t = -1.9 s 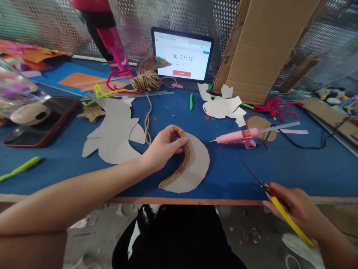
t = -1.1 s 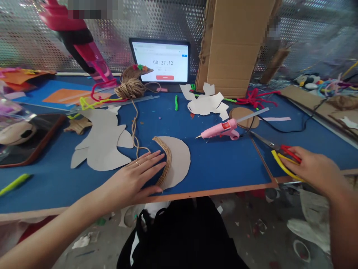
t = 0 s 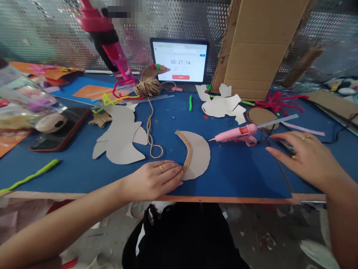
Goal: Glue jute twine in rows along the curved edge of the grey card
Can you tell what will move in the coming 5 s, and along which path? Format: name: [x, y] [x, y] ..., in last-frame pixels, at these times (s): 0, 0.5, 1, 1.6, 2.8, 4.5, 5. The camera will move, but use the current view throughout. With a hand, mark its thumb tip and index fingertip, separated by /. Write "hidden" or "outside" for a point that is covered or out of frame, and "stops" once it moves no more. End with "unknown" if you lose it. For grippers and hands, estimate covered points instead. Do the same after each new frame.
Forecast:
ball of jute twine: [148, 87] [148, 87] [148, 87] [148, 87] [115, 56] [42, 119] hidden
curved red pipe cleaner: [121, 89] [121, 89] [121, 89] [121, 89] [135, 89] [123, 92] [123, 92]
left hand: [181, 183]/[185, 179] [146, 159]/[152, 156] [157, 165]/[163, 162] [149, 161]/[161, 154] [119, 43]/[122, 51] [22, 124]/outside unknown
right hand: [268, 150]/[271, 140] [274, 166]/[283, 159] [204, 188]/[196, 163] [201, 184]/[210, 199] unknown

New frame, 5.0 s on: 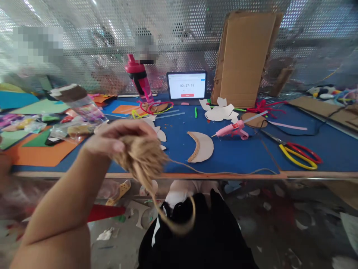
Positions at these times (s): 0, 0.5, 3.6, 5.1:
ball of jute twine: [142, 157] [187, 207] [154, 111] [154, 111]
left hand: [128, 147]/[151, 137] [177, 212]/[199, 178] [97, 131]/[132, 143] [149, 142]/[156, 144]

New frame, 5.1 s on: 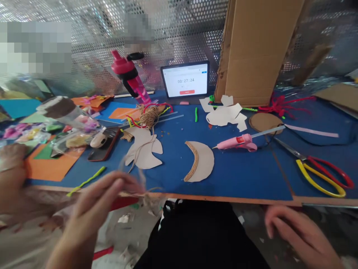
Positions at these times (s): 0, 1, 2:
left hand: [133, 182]/[144, 179] [179, 151]/[177, 149] [171, 140]/[166, 141]
right hand: [272, 217]/[272, 232] [209, 211]/[203, 219] [195, 220]/[190, 208]

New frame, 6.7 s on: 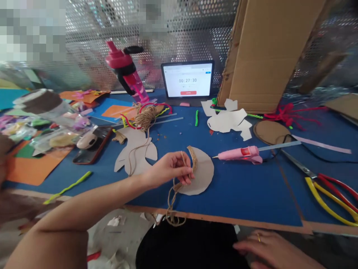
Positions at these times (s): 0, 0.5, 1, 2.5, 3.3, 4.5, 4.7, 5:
grey crescent card edged with twine: [202, 170] [202, 170] [199, 171] [197, 169] [197, 169] [195, 165] [195, 165] [188, 169]
left hand: [196, 171]/[188, 168] [207, 171]/[201, 169] [190, 146]/[188, 147] [187, 160]/[182, 156] [196, 154]/[193, 152] [187, 153]/[184, 151] [176, 161]/[175, 159] [152, 149]/[150, 148]
right hand: outside/[234, 255] [200, 207]/[200, 218] [206, 191]/[200, 187] [174, 211]/[167, 199] [194, 198]/[185, 184] [200, 189]/[194, 185] [198, 191]/[195, 188] [190, 192]/[193, 195]

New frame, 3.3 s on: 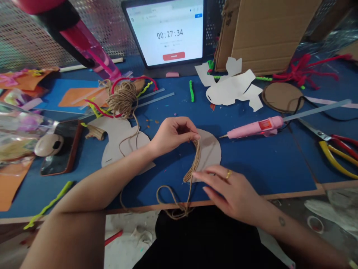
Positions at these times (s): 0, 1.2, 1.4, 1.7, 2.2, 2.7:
grey crescent card edged with twine: [206, 153] [204, 152] [204, 152] [208, 167] [199, 187] [198, 179]
left hand: [204, 139]/[198, 136] [192, 138]/[186, 137] [181, 152]/[178, 150] [143, 146]/[139, 145] [138, 148]/[139, 144] [177, 124]/[167, 126]
right hand: [209, 188]/[196, 175] [213, 177]/[205, 172] [211, 179]/[205, 175] [213, 195]/[214, 193] [170, 155]/[173, 160] [228, 182]/[223, 165]

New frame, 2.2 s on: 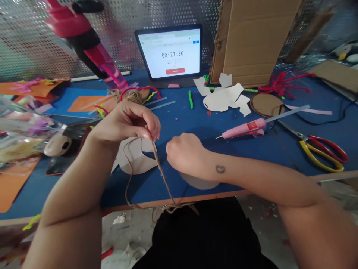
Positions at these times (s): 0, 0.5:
left hand: [152, 138]/[151, 137] [181, 123]/[171, 126]
right hand: [173, 152]/[175, 157] [224, 175]/[219, 161]

